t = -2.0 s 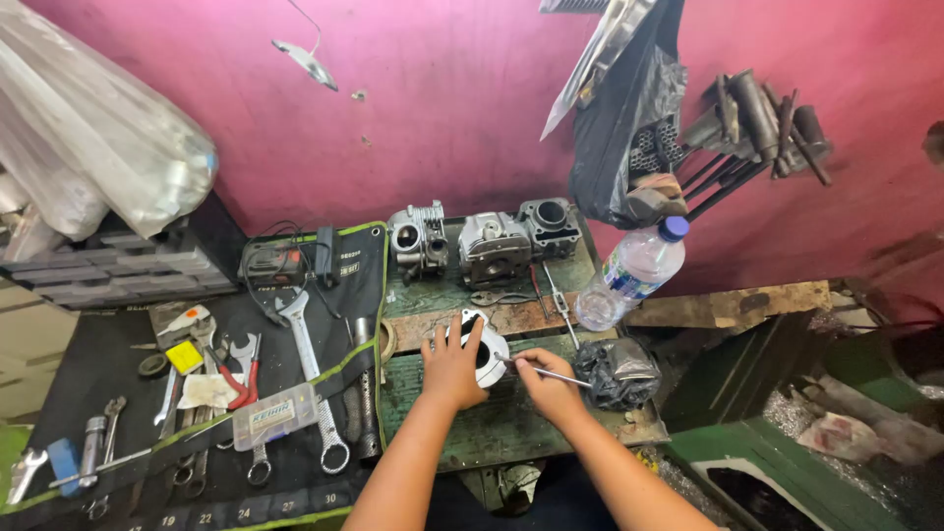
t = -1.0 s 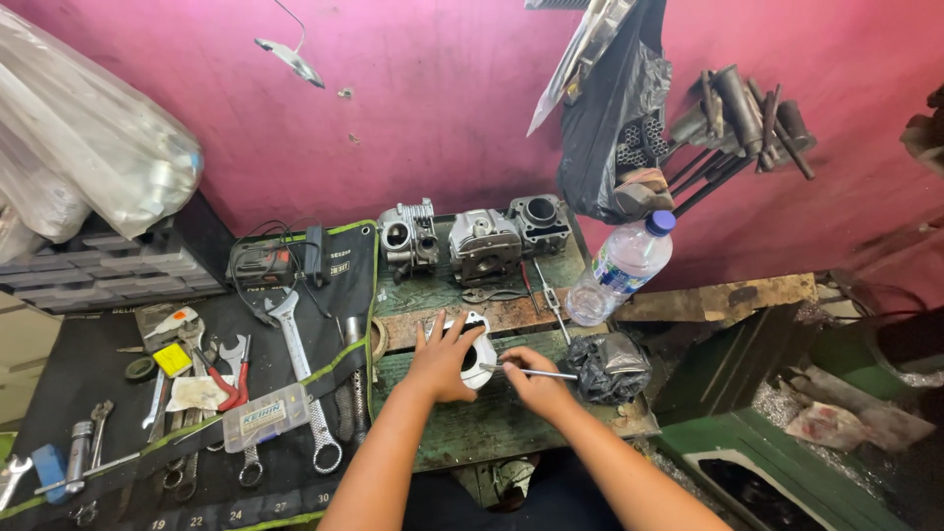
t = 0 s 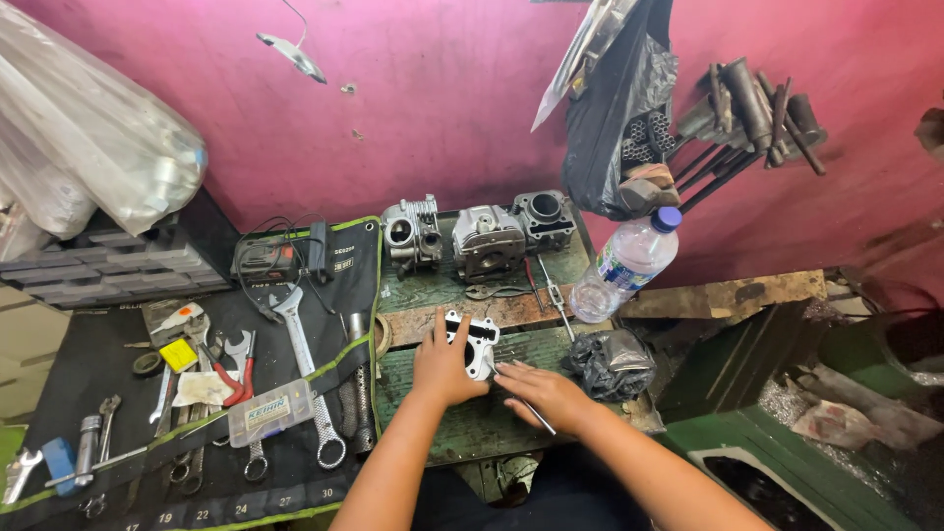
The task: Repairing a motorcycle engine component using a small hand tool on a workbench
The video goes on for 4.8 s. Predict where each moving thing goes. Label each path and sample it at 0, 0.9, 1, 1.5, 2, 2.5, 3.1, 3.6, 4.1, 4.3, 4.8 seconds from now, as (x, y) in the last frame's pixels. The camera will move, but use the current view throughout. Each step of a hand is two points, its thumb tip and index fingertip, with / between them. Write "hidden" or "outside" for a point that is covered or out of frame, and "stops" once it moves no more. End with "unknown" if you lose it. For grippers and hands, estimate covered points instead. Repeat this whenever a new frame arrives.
left hand: (483, 386)/(469, 316) (478, 399)/(489, 328) stops

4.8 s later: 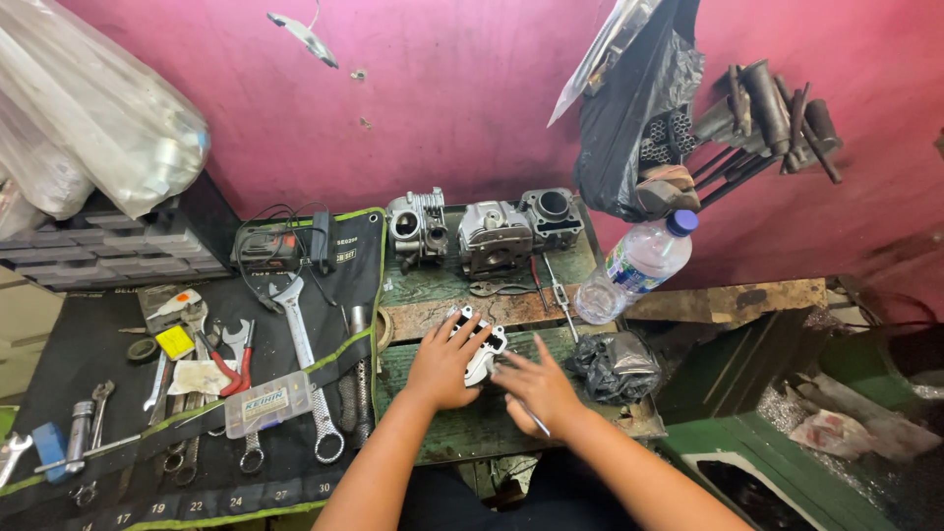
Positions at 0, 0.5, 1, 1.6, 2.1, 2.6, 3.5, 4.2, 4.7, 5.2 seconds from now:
right hand: (514, 401)/(491, 379) (511, 386)/(495, 370) (512, 385)/(499, 377) (511, 387)/(499, 380) (502, 407)/(485, 400) (510, 386)/(497, 376) (509, 394)/(491, 386) (508, 388)/(494, 378) (510, 401)/(491, 391) (501, 408)/(485, 403)

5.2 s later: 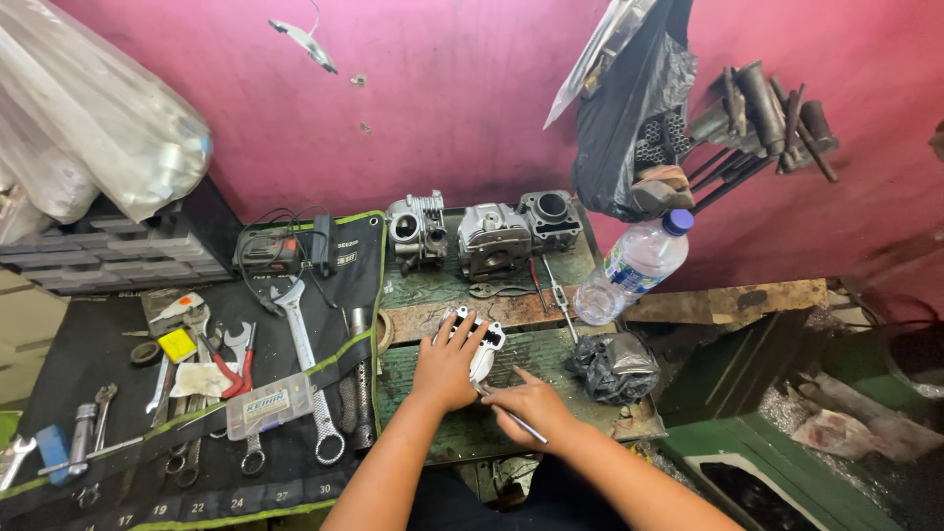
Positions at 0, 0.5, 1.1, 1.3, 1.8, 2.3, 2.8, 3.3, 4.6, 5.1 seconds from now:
thin metal scraper tool: (513, 414) (522, 401) (523, 403) (523, 405) (515, 413) (519, 411) (521, 409) (518, 413) (526, 405) (525, 396)
right hand: (500, 411)/(484, 405) (511, 392)/(496, 385) (512, 392)/(496, 388) (513, 397)/(495, 394) (507, 407)/(490, 400) (510, 404)/(495, 398) (512, 401)/(497, 395) (510, 406)/(494, 401) (517, 397)/(499, 395) (514, 390)/(500, 381)

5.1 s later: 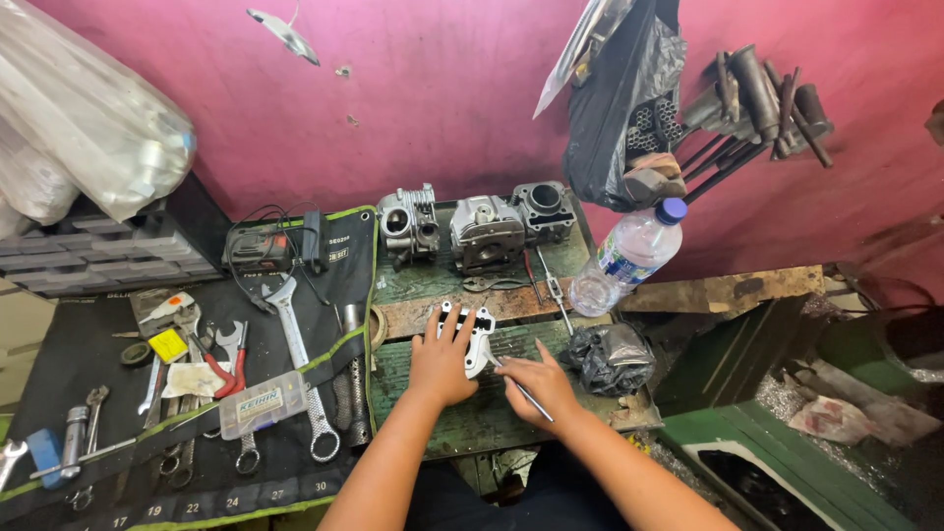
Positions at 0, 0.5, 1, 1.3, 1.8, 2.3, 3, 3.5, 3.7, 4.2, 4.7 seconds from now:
thin metal scraper tool: (521, 388) (510, 408) (513, 403) (514, 403) (506, 415) (513, 401) (509, 412) (517, 400) (509, 410) (521, 391) (519, 399)
right hand: (510, 382)/(495, 374) (503, 401)/(486, 393) (505, 394)/(491, 388) (505, 393)/(491, 385) (498, 408)/(483, 400) (506, 392)/(492, 381) (502, 408)/(485, 398) (503, 391)/(491, 380) (501, 397)/(486, 387) (511, 381)/(497, 369) (507, 385)/(491, 376)

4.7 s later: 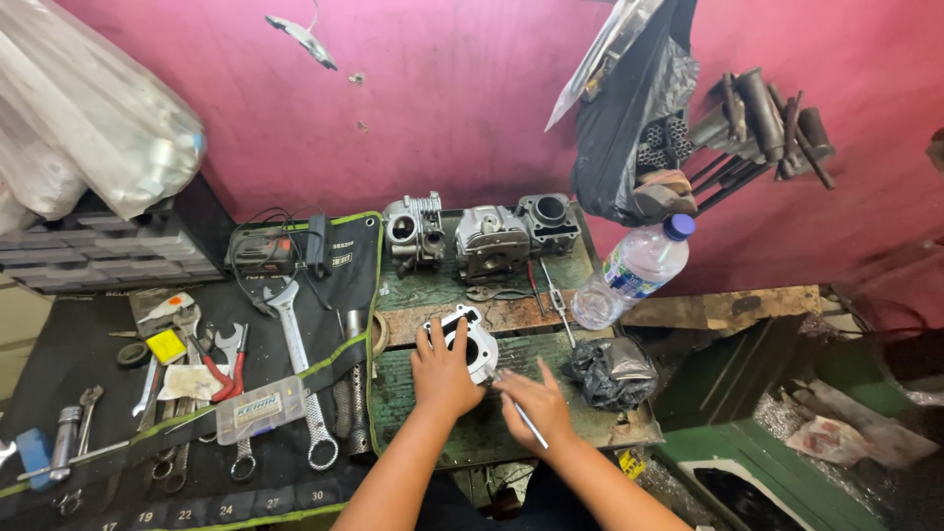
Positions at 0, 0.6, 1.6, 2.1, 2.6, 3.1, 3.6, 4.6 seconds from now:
thin metal scraper tool: (521, 412) (504, 422) (513, 413) (507, 422) (521, 410) stops
right hand: (509, 397)/(493, 387) (493, 412)/(479, 404) (499, 405)/(483, 398) (496, 412)/(480, 403) (512, 400)/(497, 394) (512, 402)/(499, 393) (509, 402)/(495, 394) (508, 405)/(494, 399)

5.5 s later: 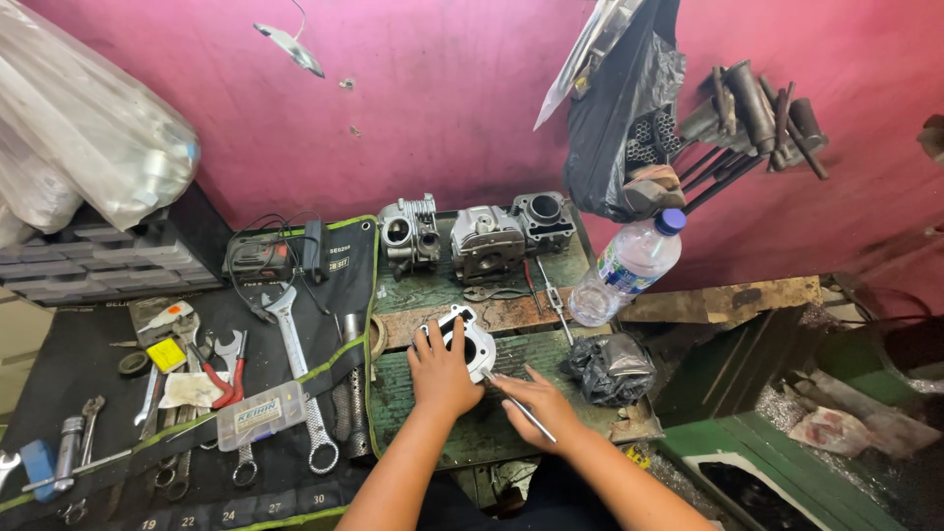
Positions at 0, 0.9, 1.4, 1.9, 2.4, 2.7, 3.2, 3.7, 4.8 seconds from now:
right hand: (507, 403)/(492, 380) (502, 404)/(490, 392) (503, 408)/(487, 397) (509, 407)/(491, 397) (509, 408)/(491, 399) (508, 408)/(491, 398) (511, 409)/(490, 400) (511, 400)/(493, 390) (512, 393)/(498, 380)

